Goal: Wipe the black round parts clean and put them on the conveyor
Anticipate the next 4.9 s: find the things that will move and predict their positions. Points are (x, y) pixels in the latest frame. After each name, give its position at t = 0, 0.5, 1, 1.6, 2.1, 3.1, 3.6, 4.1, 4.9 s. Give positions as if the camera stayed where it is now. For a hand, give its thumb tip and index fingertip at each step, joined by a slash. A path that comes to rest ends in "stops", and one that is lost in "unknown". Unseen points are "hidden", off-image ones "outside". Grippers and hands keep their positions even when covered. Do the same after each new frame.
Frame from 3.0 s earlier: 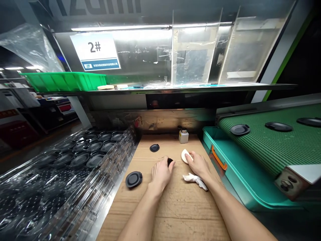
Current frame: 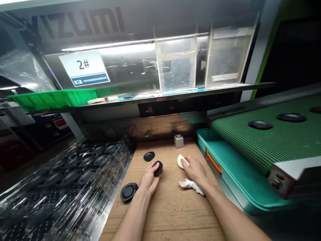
round white sponge pad: (181, 161) (181, 162) (166, 171) (172, 168) (166, 170) (165, 167) (169, 171) (171, 171) (163, 170)
black round plastic lid: (157, 168) (159, 167) (159, 169) (162, 171) (161, 168) (163, 172) (161, 171) (166, 173) (161, 176)
left hand: (160, 164)/(158, 159) (153, 161)/(158, 159) (158, 160)/(164, 159) (159, 161)/(166, 160) (158, 160)/(168, 160) (161, 163)/(169, 159) (158, 162)/(164, 160) (163, 163)/(169, 163) (162, 163)/(168, 163)
right hand: (184, 159)/(185, 159) (184, 163)/(184, 161) (167, 169)/(165, 167) (173, 164)/(169, 164) (168, 168)/(167, 161) (166, 168)/(168, 160) (171, 164)/(169, 163) (172, 167)/(168, 168) (165, 168)/(165, 165)

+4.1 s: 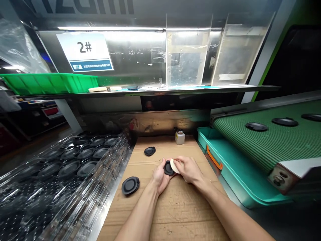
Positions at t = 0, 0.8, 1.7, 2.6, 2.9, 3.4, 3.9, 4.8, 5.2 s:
round white sponge pad: (174, 166) (165, 166) (172, 167) (168, 166) (183, 155) (186, 155) (175, 163) (175, 161) (174, 161)
left hand: (165, 159)/(171, 158) (164, 159)/(170, 159) (164, 158)/(169, 156) (166, 160)/(172, 158) (164, 159)/(170, 157) (177, 168)/(165, 150) (179, 172)/(169, 151) (166, 157)/(172, 158) (163, 159)/(166, 152)
right hand: (176, 163)/(171, 164) (168, 164)/(167, 160) (173, 163)/(168, 163) (171, 160)/(169, 156) (185, 151)/(183, 150) (189, 151)/(187, 150) (176, 160)/(172, 157) (178, 155)/(175, 154) (177, 156)/(174, 155)

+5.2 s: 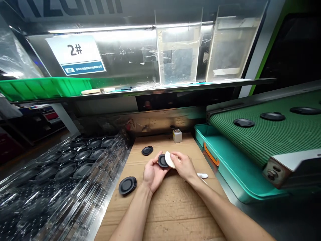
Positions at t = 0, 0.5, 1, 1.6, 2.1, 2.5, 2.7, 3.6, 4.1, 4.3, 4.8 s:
round white sponge pad: (170, 159) (163, 168) (177, 152) (169, 167) (168, 171) (168, 165) (173, 156) (182, 156) stops
black round plastic lid: (164, 161) (164, 160) (159, 163) (162, 163) (164, 164) (166, 166) (165, 163) (171, 164) (165, 167) (166, 171) (119, 188)
left hand: (159, 158)/(162, 151) (159, 157)/(162, 155) (157, 158)/(159, 156) (159, 157)/(163, 155) (161, 158)/(166, 156) (163, 159)/(166, 157) (162, 158)/(167, 156) (178, 172)/(167, 153) (170, 165)/(165, 169) (172, 169)/(164, 167) (126, 190)/(124, 167)
right hand: (173, 155)/(170, 154) (167, 161)/(165, 158) (180, 150)/(178, 147) (170, 161)/(166, 161) (170, 163)/(168, 164) (168, 163)/(167, 165) (175, 155)/(174, 154) (184, 152)/(185, 152) stops

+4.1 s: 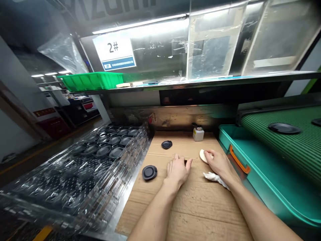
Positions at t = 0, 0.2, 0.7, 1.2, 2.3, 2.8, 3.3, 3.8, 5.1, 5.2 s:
round white sponge pad: (204, 156) (205, 157) (203, 155) (204, 156) hidden (205, 152) (204, 156) (205, 157) (186, 151) (181, 161)
black round plastic lid: (185, 162) (185, 165) (144, 171) (151, 169) hidden (150, 170) stops
black round plastic lid: (283, 129) (283, 129) (283, 129) (283, 129) (291, 122) (195, 167) (194, 167) (192, 168) (184, 157) (184, 157)
left hand: (191, 161)/(185, 164) (193, 165)/(184, 162) (151, 175)/(149, 154) (155, 176)/(157, 158) (301, 124)/(275, 123) (195, 151)/(196, 153) (197, 163)/(199, 164) (194, 171)/(193, 166) (181, 152)/(187, 150) (180, 152)/(187, 150)
right hand: (206, 152)/(206, 153) (206, 153)/(206, 153) (206, 152)/(206, 153) (207, 152)/(206, 153) (212, 150)/(210, 153) (211, 150)/(209, 153) (207, 152)/(208, 154) (206, 154)/(209, 155) (188, 154)/(189, 148) (187, 155)/(187, 149)

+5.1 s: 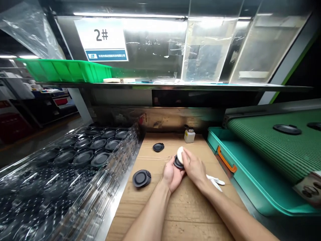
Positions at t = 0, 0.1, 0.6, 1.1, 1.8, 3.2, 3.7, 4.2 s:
round white sponge pad: (181, 155) (176, 166) (189, 154) (187, 167) (176, 162) (180, 164) (184, 156) (186, 166)
right hand: (183, 158)/(183, 152) (181, 160)/(181, 152) (193, 151)/(190, 148) (185, 162)/(182, 162) (181, 162)/(179, 154) (183, 161)/(180, 156) (183, 158)/(183, 153) (186, 160)/(183, 158)

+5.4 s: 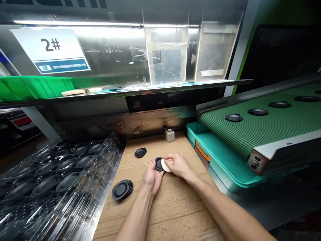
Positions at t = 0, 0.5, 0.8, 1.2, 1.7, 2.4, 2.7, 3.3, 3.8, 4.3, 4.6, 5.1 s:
round white sponge pad: (165, 165) (164, 156) (161, 161) (159, 162) (172, 154) (178, 154) (178, 154) (178, 156) (178, 156) (178, 155) (172, 153) (162, 162)
black round plastic lid: (160, 164) (161, 165) (159, 167) (157, 165) (157, 164) (159, 162) (159, 160) (161, 160) (168, 162) (165, 160) (160, 164) (160, 167)
left hand: (156, 160)/(160, 157) (157, 160)/(162, 157) (155, 161)/(160, 156) (155, 162)/(159, 156) (154, 161)/(159, 158) (161, 164)/(159, 158) (153, 159)/(159, 156) (162, 163)/(155, 154) (175, 172)/(154, 152) (169, 164)/(156, 152) (155, 160)/(163, 160) (157, 159)/(163, 160)
right hand: (166, 162)/(163, 162) (165, 156)/(164, 152) (163, 157)/(163, 154) (162, 160)/(161, 156) (175, 150)/(173, 148) (181, 150)/(179, 151) (180, 151)/(179, 150) (180, 151)/(179, 150) (180, 151)/(179, 151) (179, 151)/(179, 151) (173, 151)/(172, 147) (165, 161)/(163, 154)

